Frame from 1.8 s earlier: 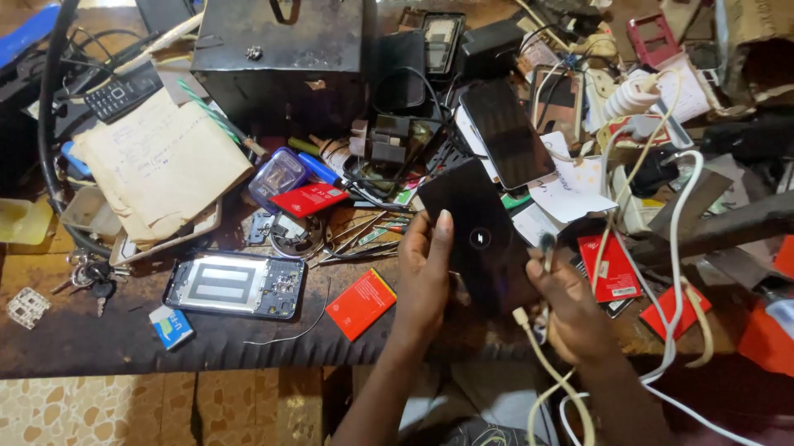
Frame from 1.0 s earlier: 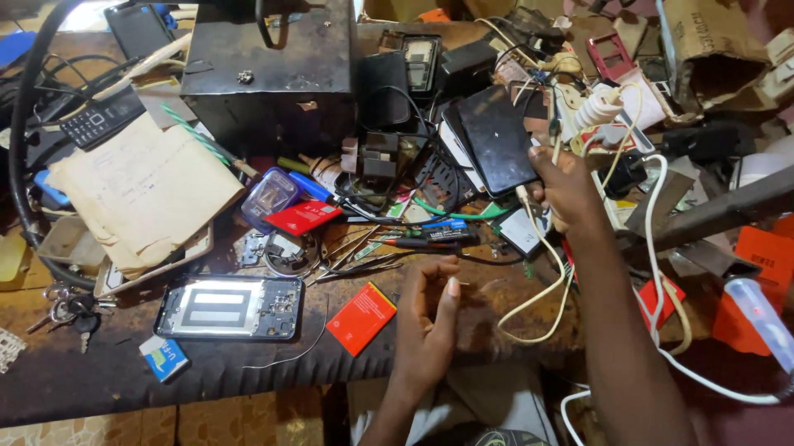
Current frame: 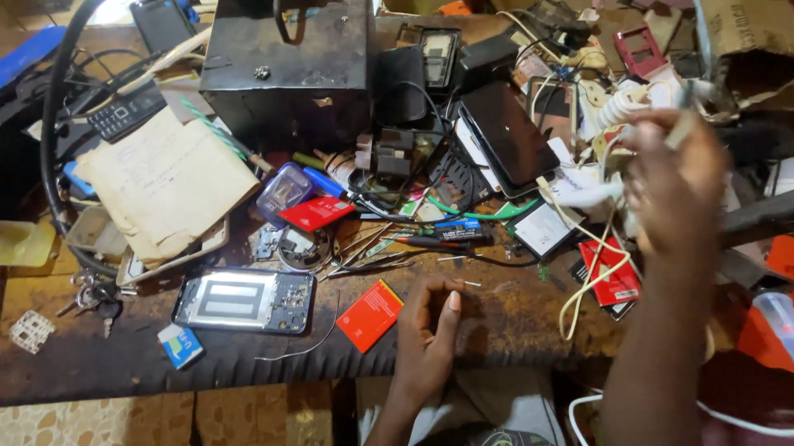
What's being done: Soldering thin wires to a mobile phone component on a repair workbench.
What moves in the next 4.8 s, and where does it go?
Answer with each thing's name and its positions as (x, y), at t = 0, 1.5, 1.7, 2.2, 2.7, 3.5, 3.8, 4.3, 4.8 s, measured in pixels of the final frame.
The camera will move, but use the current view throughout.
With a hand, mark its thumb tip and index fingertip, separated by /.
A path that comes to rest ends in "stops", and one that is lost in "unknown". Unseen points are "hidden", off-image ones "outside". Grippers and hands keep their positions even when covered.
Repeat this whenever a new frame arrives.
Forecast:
white and blue toothbrush: (677, 133) (524, 264) stops
orange-red phone battery: (370, 316) (382, 299) (388, 298) (399, 288) (357, 306) (357, 306) (357, 306) (357, 306) (376, 295)
left hand: (452, 295)/(462, 292) (403, 305)/(388, 286) (419, 295)/(396, 268) (404, 278)/(393, 259) (429, 284)/(423, 269) (422, 292)/(421, 277) (422, 288)/(417, 280) (420, 291)/(417, 281) (391, 286)/(384, 269)
right hand: (646, 129)/(636, 127) (512, 297)/(507, 285) (479, 300)/(473, 292) (433, 272)/(430, 255) (439, 280)/(437, 274) (432, 290)/(433, 286) (430, 293)/(430, 290) (433, 286)/(433, 283) (449, 290)/(446, 288)

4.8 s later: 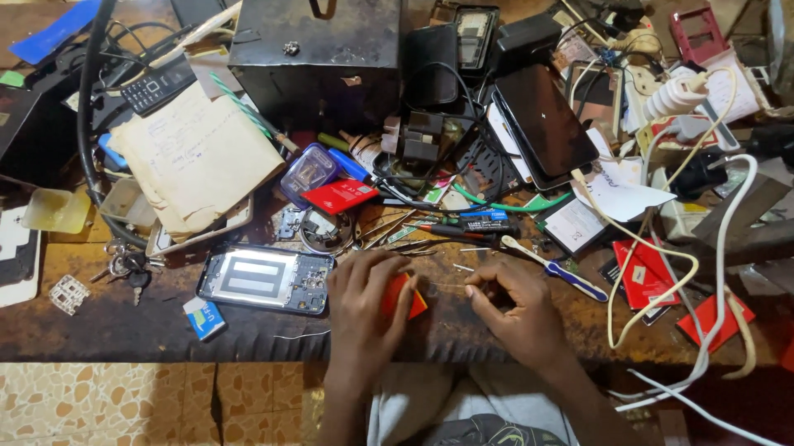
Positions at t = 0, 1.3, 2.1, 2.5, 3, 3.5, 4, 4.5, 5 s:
orange-red phone battery: (402, 297) (499, 272) hidden hidden (467, 251) (498, 260) (501, 260) hidden hidden
left hand: (413, 281)/(407, 263) (497, 305)/(492, 291) (490, 291)/(493, 278) (489, 290)/(493, 276) (492, 289)/(491, 295) (494, 290)/(492, 283) (502, 295)/(494, 277) (499, 292)/(501, 277) (491, 287)/(490, 275)
right hand: (472, 288)/(469, 286) (521, 283)/(523, 282) (521, 283)/(524, 282) (521, 281)/(526, 284) (524, 281)/(523, 277) (522, 286)/(512, 267) (508, 293)/(507, 281) (512, 291)/(509, 283) (522, 286)/(523, 267)

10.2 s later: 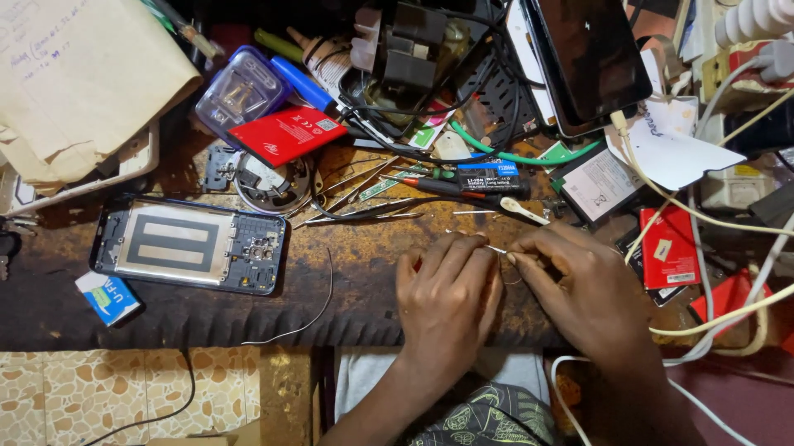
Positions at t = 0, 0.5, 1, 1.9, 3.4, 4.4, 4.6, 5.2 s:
left hand: (496, 264)/(493, 254) (496, 264)/(493, 254) (495, 263)/(492, 252) (490, 260)/(487, 257) (490, 241)/(486, 243) stops

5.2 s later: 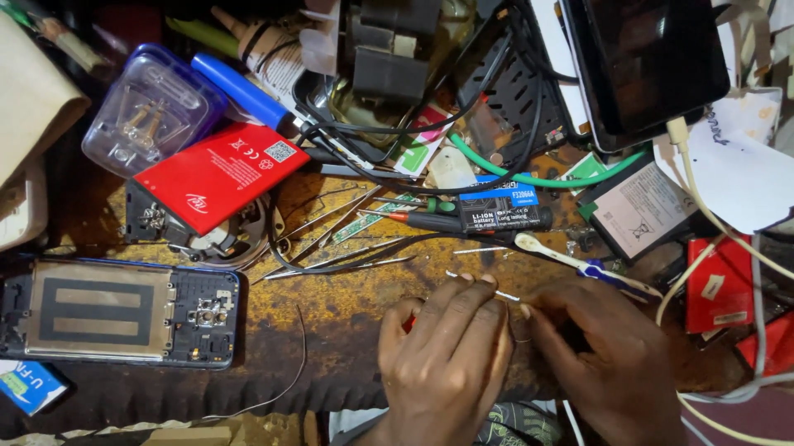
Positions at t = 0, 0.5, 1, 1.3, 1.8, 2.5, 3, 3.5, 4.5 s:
left hand: (509, 306)/(502, 304) (508, 309)/(505, 303) (507, 310)/(504, 300) (510, 317)/(505, 309) (498, 322)/(494, 317) (495, 319)/(494, 314) (491, 318)/(492, 320) (491, 324)/(491, 320) (497, 321)/(494, 315)
right hand: (534, 308)/(536, 308) (534, 311)/(533, 305) (531, 306)/(533, 302) (529, 310)/(537, 317) (537, 310)/(539, 317) (533, 315)/(536, 317) (540, 317)/(543, 323) (532, 300)/(532, 305) (533, 311)/(529, 312)

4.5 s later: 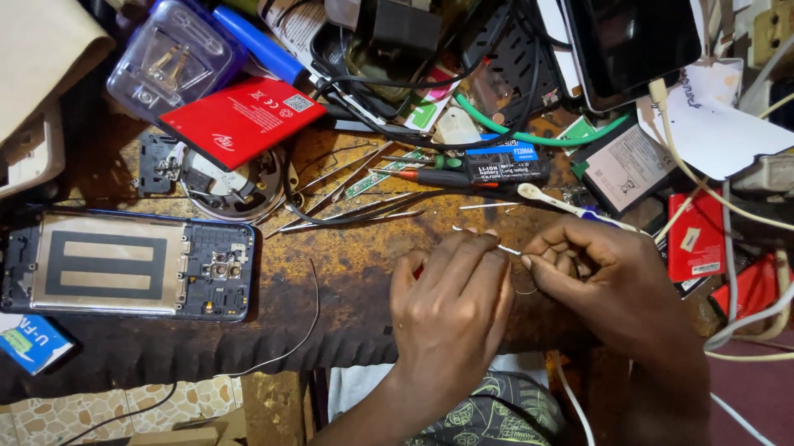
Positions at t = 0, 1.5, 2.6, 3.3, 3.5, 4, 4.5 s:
left hand: (508, 262)/(504, 259) (509, 265)/(506, 259) (516, 263)/(509, 262) (525, 263)/(514, 254) (516, 260)/(509, 256) (513, 269)/(510, 262) (510, 265)/(511, 266)

